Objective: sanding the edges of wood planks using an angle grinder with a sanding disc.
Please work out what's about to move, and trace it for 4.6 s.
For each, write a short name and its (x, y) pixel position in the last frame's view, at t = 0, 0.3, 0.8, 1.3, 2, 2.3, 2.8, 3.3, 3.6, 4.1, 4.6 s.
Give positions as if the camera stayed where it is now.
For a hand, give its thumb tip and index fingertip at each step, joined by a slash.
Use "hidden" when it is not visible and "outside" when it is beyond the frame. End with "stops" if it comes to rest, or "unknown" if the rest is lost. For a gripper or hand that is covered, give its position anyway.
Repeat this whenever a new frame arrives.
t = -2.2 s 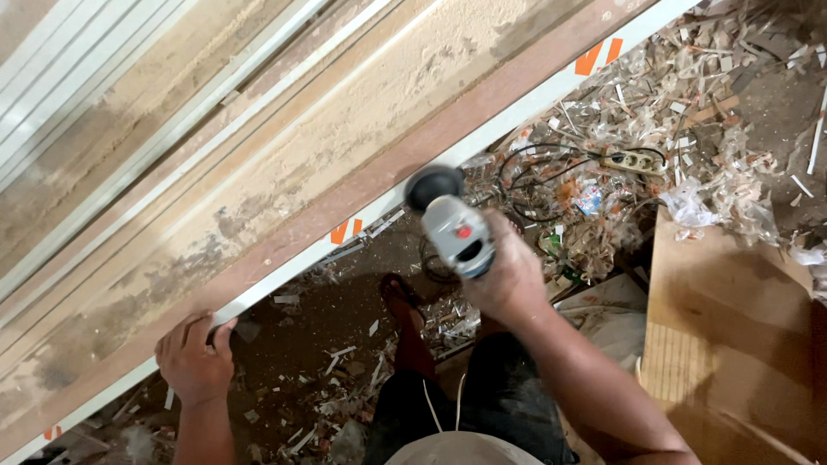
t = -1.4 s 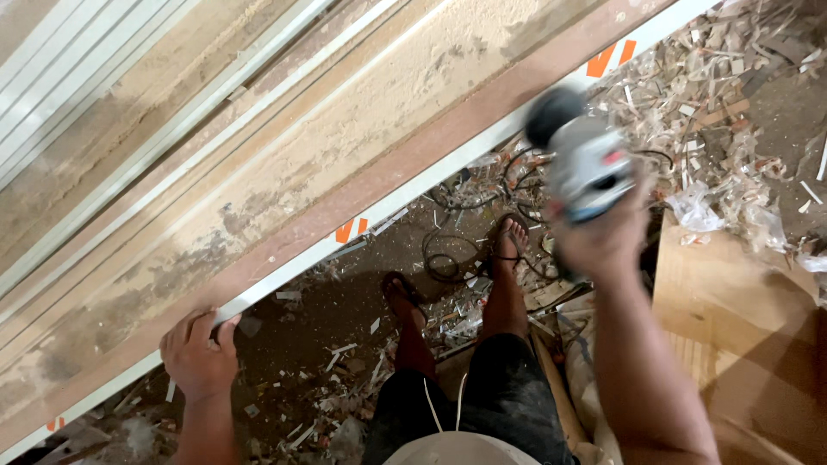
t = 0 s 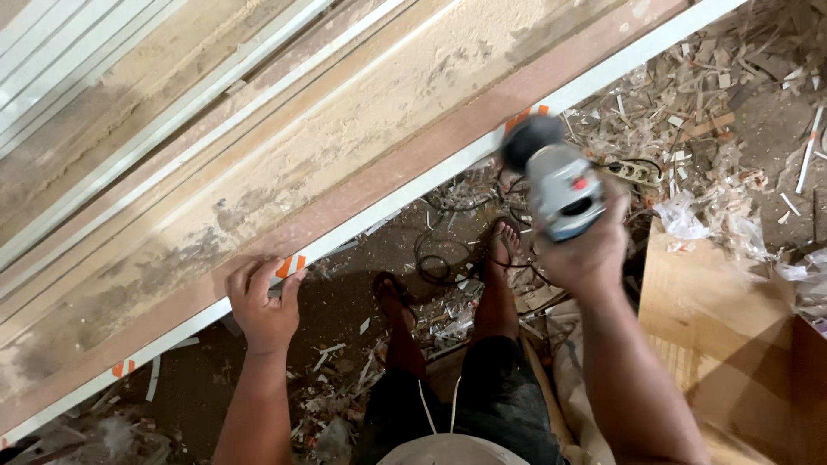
angle grinder with sanding disc: (563, 189) (608, 167) (414, 274) (482, 228) (703, 119) (590, 170) (624, 149) (815, 50) outside outside (648, 142)
long white-faced plank with orange marks: (326, 244) (324, 245) (318, 247) (309, 254) (307, 254) (321, 249) (325, 241) (328, 238) (324, 240) (331, 235) (324, 242)
left hand: (301, 271)/(282, 260) (301, 273)/(282, 261) (296, 276)/(275, 263) (266, 290)/(253, 277) (291, 275)/(268, 265) (374, 179)/(348, 168) (385, 167)/(362, 165) (400, 172)/(365, 161) (397, 175)/(357, 166) (408, 170)/(367, 161) (399, 180)/(361, 167)
right hand: (535, 225)/(597, 178) (544, 208)/(601, 162) (426, 296)/(438, 252) (487, 266)/(515, 208) (657, 156)/(732, 111) (571, 207)/(620, 162) (609, 188)/(661, 131) (765, 93)/outside outside outside (629, 176)/(686, 127)

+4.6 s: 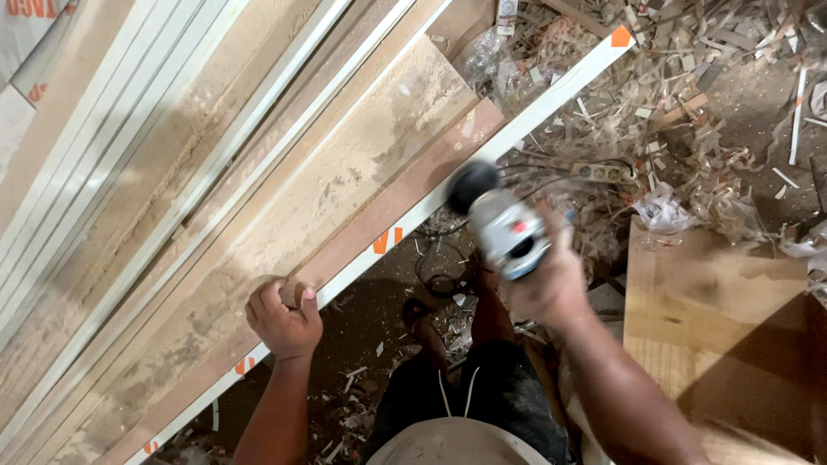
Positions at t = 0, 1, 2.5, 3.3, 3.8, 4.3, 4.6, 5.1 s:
angle grinder with sanding disc: (507, 232) (697, 105) (692, 104) (579, 192) (448, 324) (435, 441) (339, 461) (238, 458)
long white-faced plank with orange marks: (260, 351) (261, 355) (265, 348) (260, 355) (273, 315) stops
left hand: (310, 290)/(282, 281) (302, 289)/(280, 283) (300, 289)/(279, 284) (310, 295)/(282, 285) (293, 311)/(273, 288) (231, 427)/(198, 405) outside outside/(247, 461)
right hand: (495, 264)/(536, 216) (660, 144)/(734, 95) (662, 144)/(745, 87) (551, 224)/(609, 178) (423, 364)/(465, 309) (424, 427)/(439, 422) (320, 454)/(334, 438) (227, 463)/(228, 443)

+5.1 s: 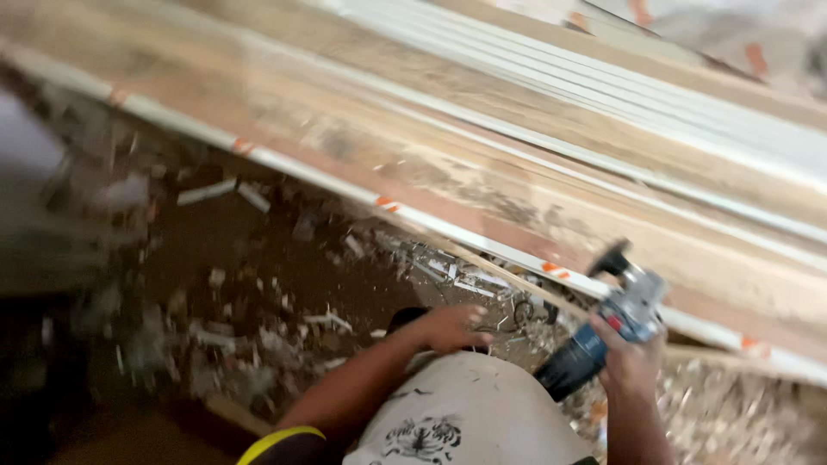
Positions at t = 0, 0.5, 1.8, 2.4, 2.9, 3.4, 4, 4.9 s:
angle grinder with sanding disc: (607, 325) (583, 310) outside outside outside hidden hidden hidden
left hand: (491, 342)/(486, 311) (506, 351)/(523, 344) (426, 312)/(438, 326) (416, 315)/(425, 329) (413, 316)/(423, 334) (463, 261)/(502, 239) (403, 218)/(435, 208) (272, 182)/(278, 166)
right hand: (590, 317)/(607, 309) (556, 312)/(610, 306) outside outside outside outside (393, 263)/(424, 280) (414, 221)/(452, 216)

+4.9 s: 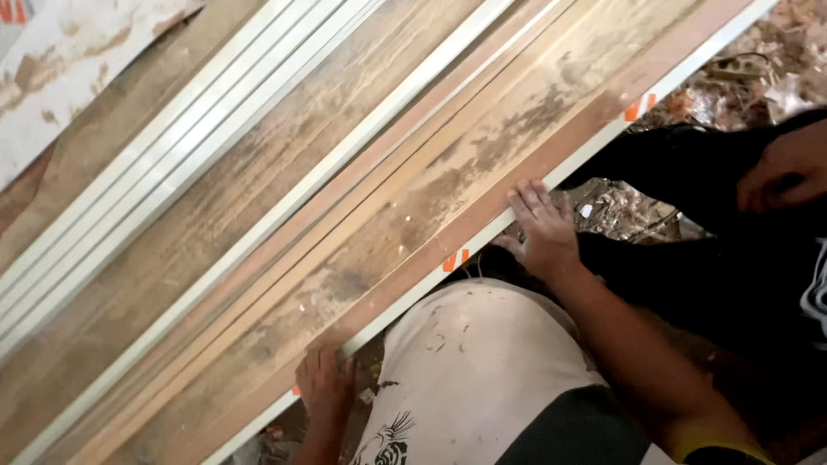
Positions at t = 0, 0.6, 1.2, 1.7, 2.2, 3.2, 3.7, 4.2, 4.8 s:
left hand: (352, 362)/(338, 349) (429, 291)/(412, 284) (370, 346)/(344, 347) (448, 289)/(426, 287) (311, 398)/(270, 396) (250, 452)/(237, 445) (291, 426)/(263, 417) outside outside
right hand: (493, 242)/(511, 197) (470, 268)/(472, 242) (503, 233)/(503, 227) (535, 224)/(526, 200) (451, 304)/(452, 245) (420, 308)/(410, 300) unknown

